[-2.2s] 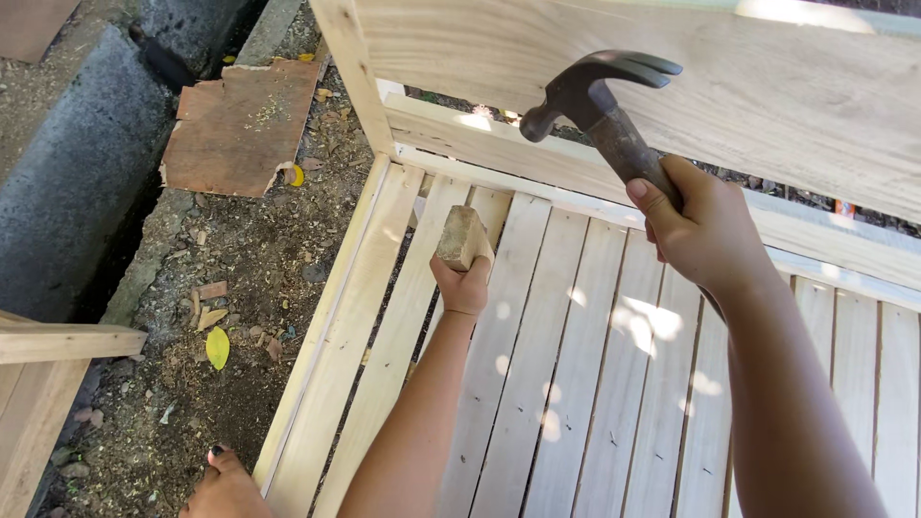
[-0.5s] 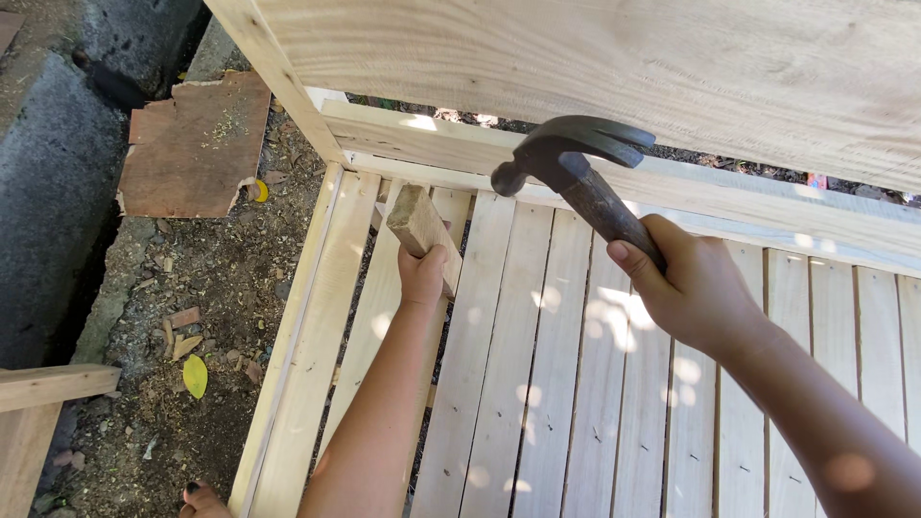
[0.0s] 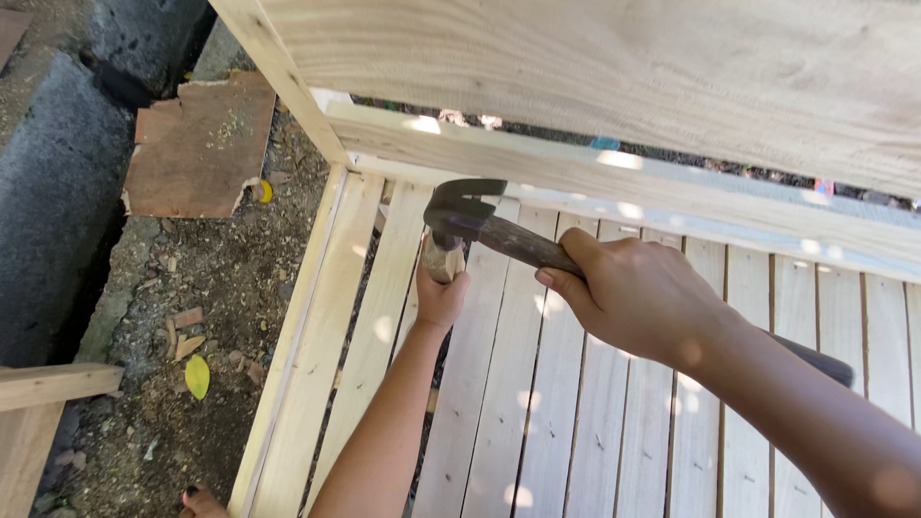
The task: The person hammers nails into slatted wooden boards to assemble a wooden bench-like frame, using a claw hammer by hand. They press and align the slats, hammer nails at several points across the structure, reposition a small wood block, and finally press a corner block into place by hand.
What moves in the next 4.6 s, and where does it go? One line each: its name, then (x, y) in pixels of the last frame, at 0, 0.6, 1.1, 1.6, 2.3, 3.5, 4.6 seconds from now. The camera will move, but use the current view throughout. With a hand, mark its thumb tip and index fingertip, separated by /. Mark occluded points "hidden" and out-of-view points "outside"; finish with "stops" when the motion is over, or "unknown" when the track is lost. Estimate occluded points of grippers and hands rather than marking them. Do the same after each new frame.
claw hammer with wooden handle: (576, 266) (579, 264) (556, 260) (594, 287) (570, 316) (557, 315) (532, 327)
tapered wooden block: (443, 259) (436, 246) (487, 244) (440, 242) (439, 276) (445, 265) (465, 251)
left hand: (461, 271)/(453, 237) (456, 266)/(452, 237) (489, 259)/(476, 240) (459, 266)/(455, 238) (458, 292)/(458, 253) (461, 286)/(456, 244) (476, 276)/(472, 239)
right hand: (530, 267)/(565, 270) (570, 279)/(588, 275) (548, 269)/(564, 274) (574, 278)/(581, 291) (552, 304)/(562, 318) (549, 285)/(546, 305) (535, 291)/(526, 311)

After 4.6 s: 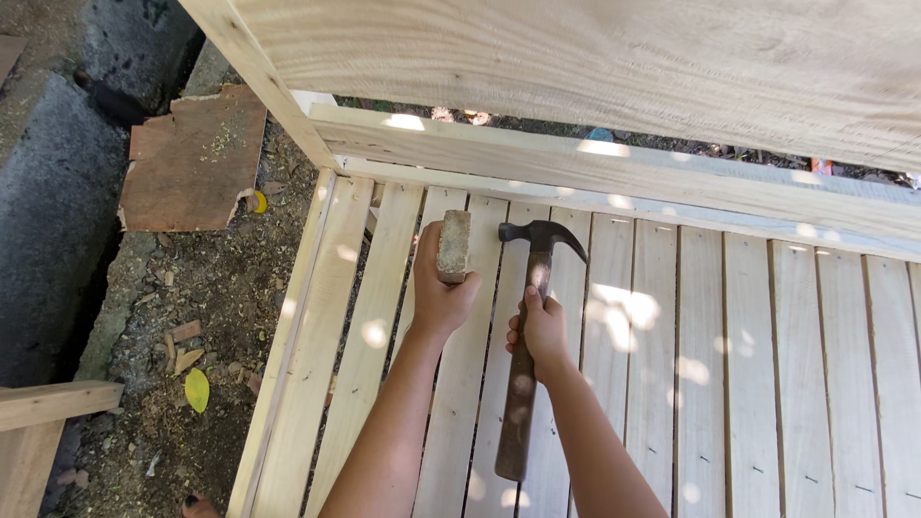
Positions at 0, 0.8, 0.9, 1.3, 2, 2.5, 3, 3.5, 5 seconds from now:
claw hammer with wooden handle: (528, 324) (552, 299) (558, 284) (557, 294) (566, 270) (530, 259) (538, 250) (540, 244) (549, 286)
tapered wooden block: (453, 248) (443, 238) (441, 236) (435, 239) (437, 239) (441, 237) (438, 232) (437, 232) (334, 296)
left hand: (466, 272)/(460, 235) (462, 264)/(450, 219) (463, 264)/(450, 219) (454, 263)/(439, 216) (456, 265)/(443, 217) (460, 262)/(451, 222) (461, 261)/(444, 212) (461, 259)/(437, 210) (331, 294)/(326, 257)
right hand: (529, 287)/(521, 307) (537, 281)/(542, 297) (538, 272)/(552, 287) (541, 278)/(553, 295) (544, 256)/(559, 267) (512, 252)/(530, 260) (524, 251)/(544, 258) (526, 253)/(547, 260) (527, 269)/(537, 280)

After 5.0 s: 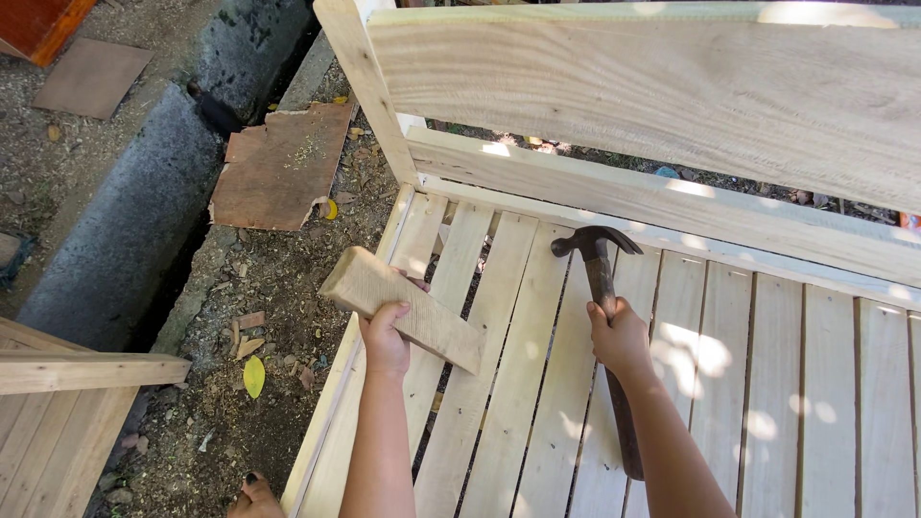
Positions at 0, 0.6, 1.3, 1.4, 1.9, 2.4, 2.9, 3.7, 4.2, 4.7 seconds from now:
claw hammer with wooden handle: (610, 324) (606, 323) (605, 326) (608, 328) (608, 333) (654, 317) (797, 257) (899, 297) (801, 393) (754, 424)
tapered wooden block: (403, 308) (386, 295) (433, 306) (421, 304) (451, 295) (513, 275) (523, 277) (591, 313) (593, 310) (581, 344)
loose pale wooden slat: (473, 367) (473, 367) (473, 367) (473, 367) (473, 367) (473, 367) (473, 367) (491, 379) (470, 367) (476, 350)
left hand: (401, 306)/(399, 270) (398, 303)/(365, 261) (449, 316)/(443, 283) (436, 310)/(411, 277) (465, 304)/(449, 262) (522, 292)/(523, 261) (527, 297)/(531, 266) (602, 328)/(598, 297) (606, 319)/(599, 289) (570, 349)/(572, 320)
right hand: (589, 304)/(598, 316) (589, 304)/(599, 317) (589, 305)/(602, 319) (590, 308)/(601, 322) (590, 314)/(602, 324) (630, 310)/(635, 324) (734, 276)/(774, 275) (866, 327)/(851, 339) (789, 391)/(781, 404) (728, 416)/(739, 449)

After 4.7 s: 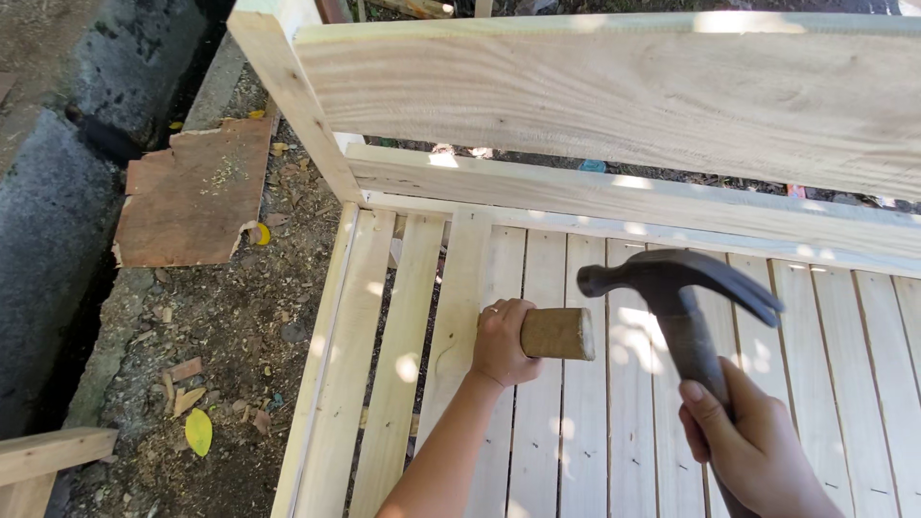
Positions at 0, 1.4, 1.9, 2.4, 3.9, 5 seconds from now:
claw hammer with wooden handle: (704, 381) (553, 303) (571, 311) (583, 339) (537, 320) (614, 318)
tapered wooden block: (544, 334) (513, 348) (495, 317) (471, 305) (519, 343) (517, 319)
left hand: (534, 341)/(532, 312) (516, 355)/(509, 321) (513, 334)/(503, 306) (485, 329)/(485, 292) (517, 343)/(512, 316) (535, 333)/(522, 304)
right hand: (683, 379)/(694, 406) (531, 308)/(553, 312) (557, 306)/(567, 317) (574, 327)/(579, 349) (517, 315)/(527, 315) (609, 318)/(602, 328)

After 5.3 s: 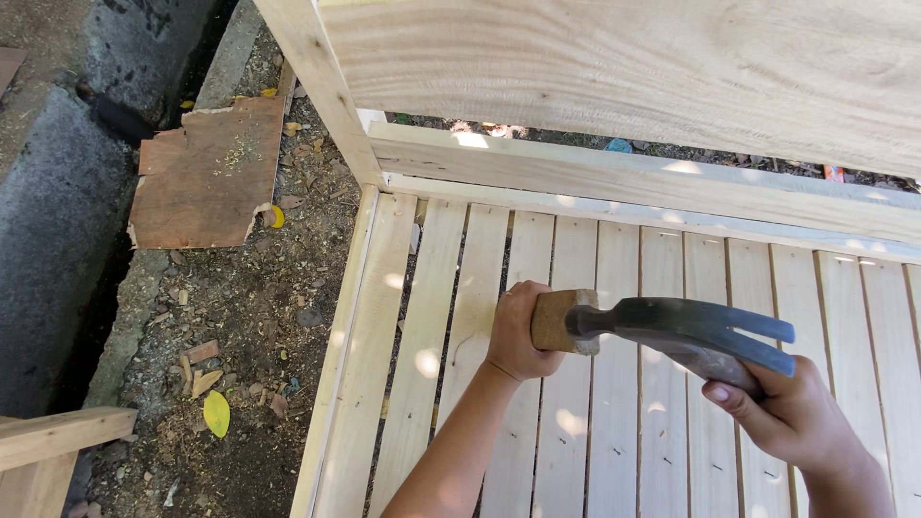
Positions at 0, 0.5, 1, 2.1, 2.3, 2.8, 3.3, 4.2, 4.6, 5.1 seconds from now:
claw hammer with wooden handle: (734, 371) (663, 310) (590, 281) (650, 337) hidden hidden hidden hidden hidden hidden
tapered wooden block: (557, 321) (539, 316) (551, 314) (518, 299) (509, 298) stops
left hand: (563, 329)/(554, 301) (553, 323)/(539, 295) (558, 322)/(546, 291) (523, 338)/(494, 278) (487, 335)/(479, 298) (454, 263)/(456, 247) (454, 28)/(447, 26) outside/(436, 13) (429, 1)/(432, 12) (453, 89)/(452, 102)
right hand: (717, 387)/(713, 363) (645, 318)/(654, 327) (579, 285)/(586, 294) (603, 328)/(622, 304) (546, 350)/(553, 326) (547, 324)/(554, 305) (666, 202)/(655, 192) outside/(492, 0) (449, 30)/(482, 13) (452, 115)/(486, 100)

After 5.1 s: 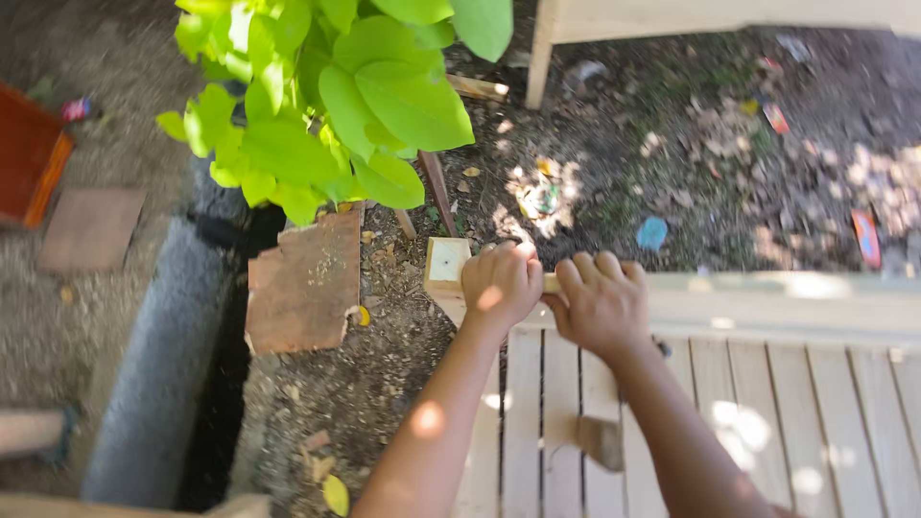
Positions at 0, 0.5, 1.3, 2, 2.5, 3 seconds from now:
left hand: (530, 258)/(527, 262) (549, 284)/(552, 292) (556, 283)/(561, 251) (556, 292)/(558, 294) (552, 293)/(553, 301) (555, 277)/(553, 287)
right hand: (539, 293)/(566, 284) (556, 321)/(572, 295) (544, 335)/(563, 258) (560, 336)/(579, 273) (555, 336)/(591, 311) (554, 327)/(587, 297)

